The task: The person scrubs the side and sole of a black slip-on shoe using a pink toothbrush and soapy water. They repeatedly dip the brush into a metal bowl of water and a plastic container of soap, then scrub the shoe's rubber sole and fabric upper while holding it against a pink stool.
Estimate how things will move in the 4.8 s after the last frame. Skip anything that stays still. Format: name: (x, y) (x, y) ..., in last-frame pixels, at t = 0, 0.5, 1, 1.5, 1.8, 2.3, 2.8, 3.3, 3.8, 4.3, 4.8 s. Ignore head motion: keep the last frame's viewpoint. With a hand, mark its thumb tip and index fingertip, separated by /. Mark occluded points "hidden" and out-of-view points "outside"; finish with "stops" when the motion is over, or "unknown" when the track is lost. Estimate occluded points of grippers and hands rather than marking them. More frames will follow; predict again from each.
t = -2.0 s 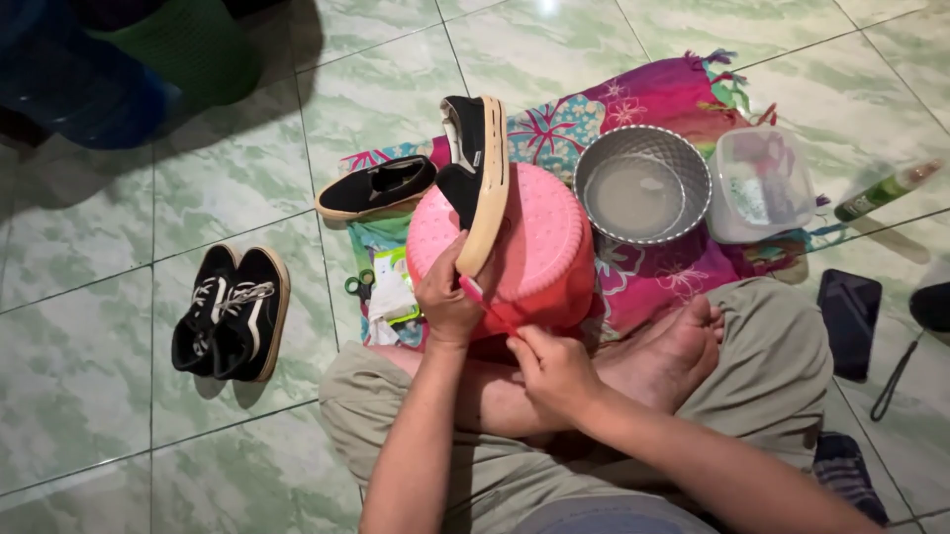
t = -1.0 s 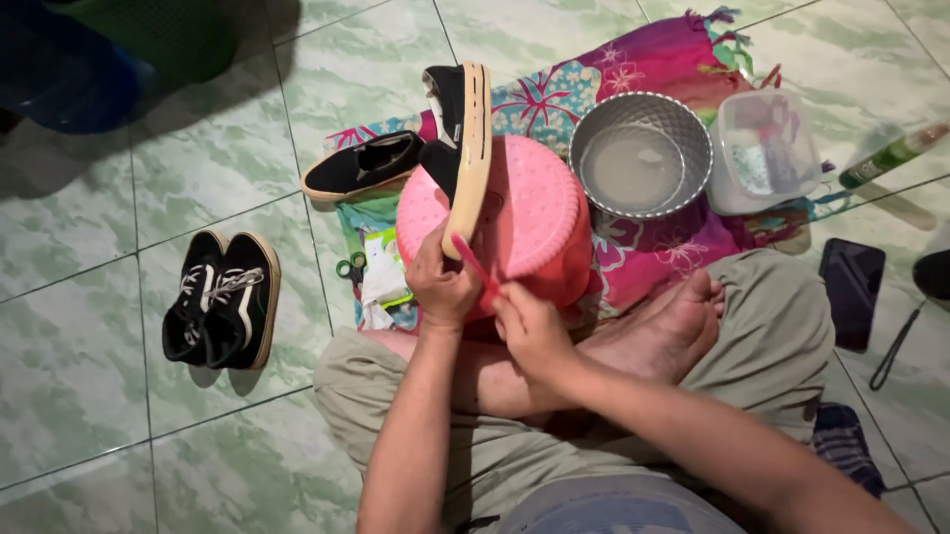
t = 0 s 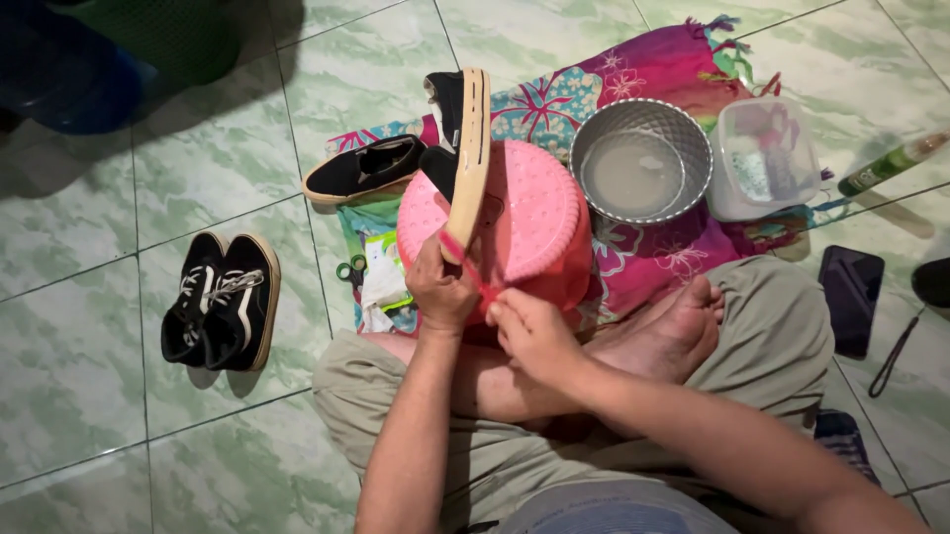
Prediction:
pink toothbrush: (473, 271) (475, 259) (473, 275) (487, 246) (476, 266) (474, 257) (480, 243) (483, 238) (484, 241) (476, 261) (477, 225)
right hand: (493, 309)/(487, 328) (498, 295)/(488, 312) (517, 308)/(483, 279) (533, 281)/(488, 255) (523, 306)/(484, 275) (529, 295)/(483, 259) (531, 275)/(488, 253) (527, 271)/(480, 240) (538, 278)/(498, 252) (533, 285)/(493, 269) (517, 265)/(490, 238)

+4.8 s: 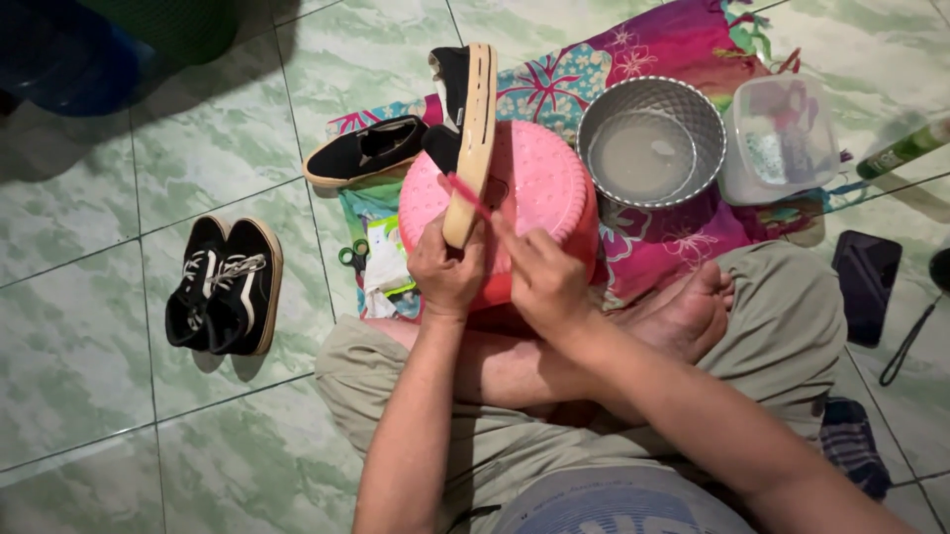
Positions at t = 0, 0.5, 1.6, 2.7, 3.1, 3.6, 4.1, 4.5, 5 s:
pink toothbrush: (481, 208) (484, 170) (506, 176) (492, 153) (500, 151) (513, 151) (498, 152) (513, 141) (504, 150)
right hand: (522, 249)/(494, 221) (519, 215)/(500, 187) (544, 227)/(516, 193) (534, 199)/(496, 160) (542, 193)/(504, 156) (552, 180)/(521, 156) (558, 141)/(516, 138) (564, 128)/(531, 130) (558, 144)/(521, 143)

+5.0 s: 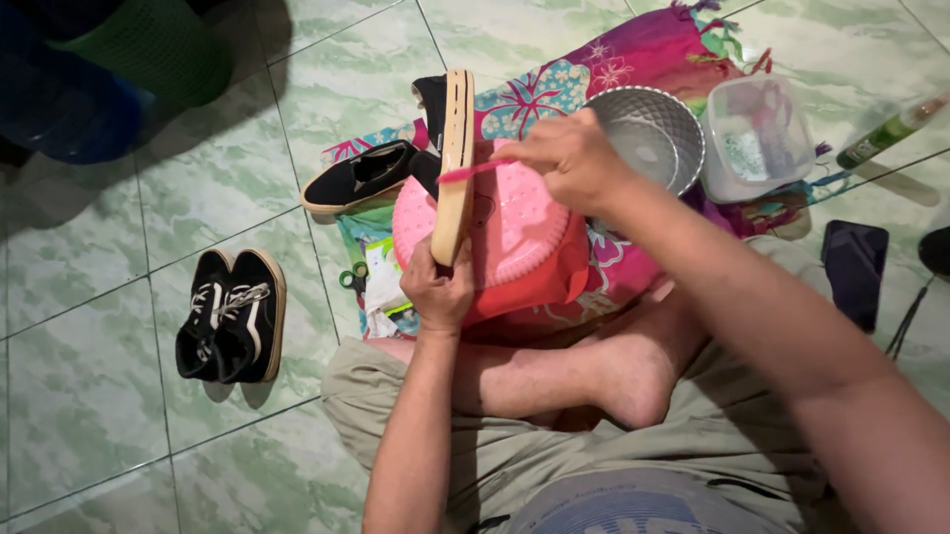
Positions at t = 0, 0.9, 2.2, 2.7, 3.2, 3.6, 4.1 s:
pink toothbrush: (484, 166) (493, 177) (500, 168) (504, 179) (494, 211) (504, 199) (502, 177)
right hand: (535, 157)/(499, 159) (516, 174)/(505, 166) (521, 169)/(519, 161) (527, 178)/(522, 167) (526, 197)/(513, 202) (546, 185)/(533, 183) (539, 168)/(526, 166)

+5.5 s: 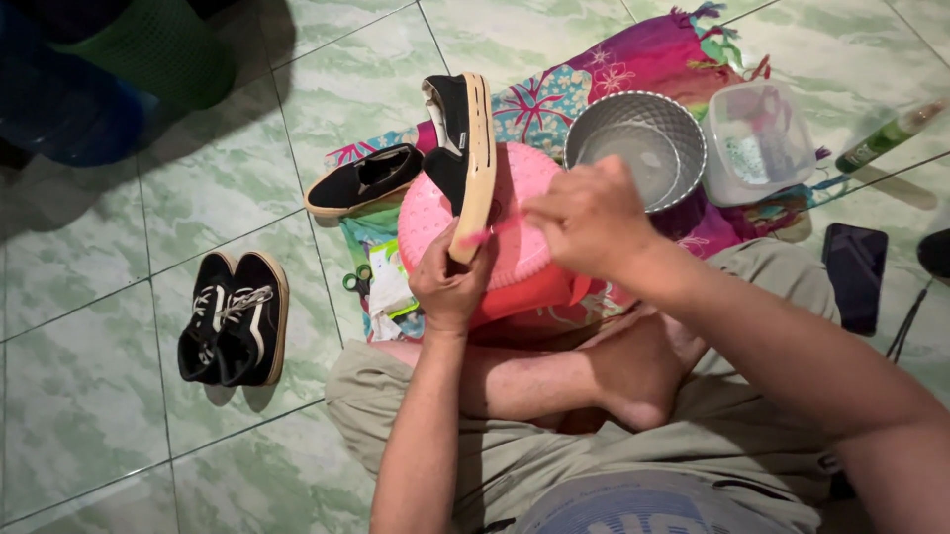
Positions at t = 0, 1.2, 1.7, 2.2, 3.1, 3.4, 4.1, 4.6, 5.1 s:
pink toothbrush: (502, 227) (508, 198) (503, 215) (505, 181) (487, 204) (501, 174) (496, 180) (483, 166) (478, 257)
right hand: (521, 218)/(523, 214) (542, 198)/(538, 196) (535, 214)/(533, 219) (539, 185)/(528, 182) (504, 197)/(502, 200) (514, 170)/(512, 173) (517, 174)/(511, 179) (506, 162)/(503, 166) (498, 241)/(495, 240)

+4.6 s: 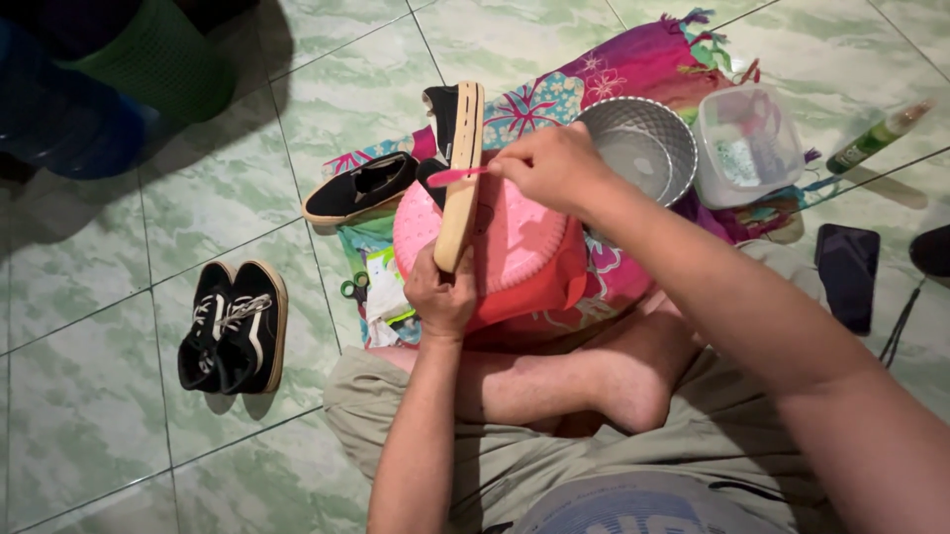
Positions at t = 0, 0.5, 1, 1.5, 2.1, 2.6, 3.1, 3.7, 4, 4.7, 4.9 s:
pink toothbrush: (472, 172) (469, 262) (477, 246) (459, 243) (448, 257) (466, 245) (476, 253) (487, 204) (463, 260) (487, 204) (477, 260)
right hand: (494, 167)/(492, 171) (488, 246)/(485, 245) (499, 238)/(505, 237) (476, 217)/(494, 222) (453, 208)/(472, 223) (474, 213)/(491, 203) (491, 237)/(502, 224) (500, 188)/(509, 185) (476, 246)/(496, 240) (506, 193)/(515, 187) (493, 250)/(500, 240)

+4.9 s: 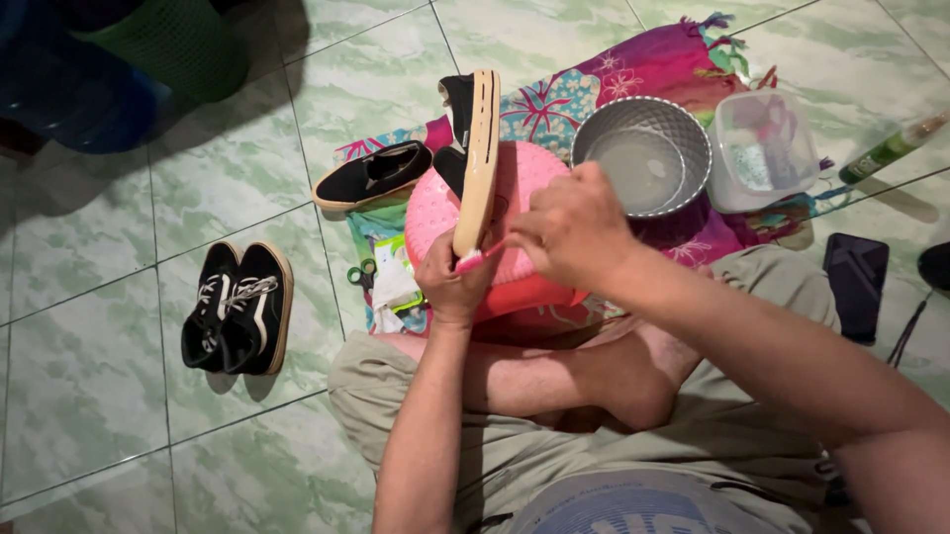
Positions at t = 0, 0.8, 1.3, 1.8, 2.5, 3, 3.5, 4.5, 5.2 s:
black slip-on shoe: (471, 157) (469, 160) (467, 160) (470, 158) (469, 159) (469, 161) (443, 175) (471, 200) (485, 211)
pink toothbrush: (491, 251) (509, 186) (507, 179) (502, 172) (494, 161) (493, 187) (513, 219) (551, 247) (570, 228)
left hand: (492, 237)/(468, 239) (483, 236)/(467, 237) (482, 237)/(464, 240) (484, 233)/(466, 236) (483, 235)/(466, 237) (482, 235)/(464, 240) (501, 205)/(466, 195) (528, 247)/(516, 232) (531, 246)/(510, 230)
right hand: (508, 241)/(515, 231) (527, 178)/(530, 176) (524, 180)/(525, 176) (518, 150)/(531, 171) (513, 154)/(522, 149) (514, 186)/(519, 185) (540, 215)/(545, 212) (574, 242)/(571, 242) (591, 232)/(581, 235)

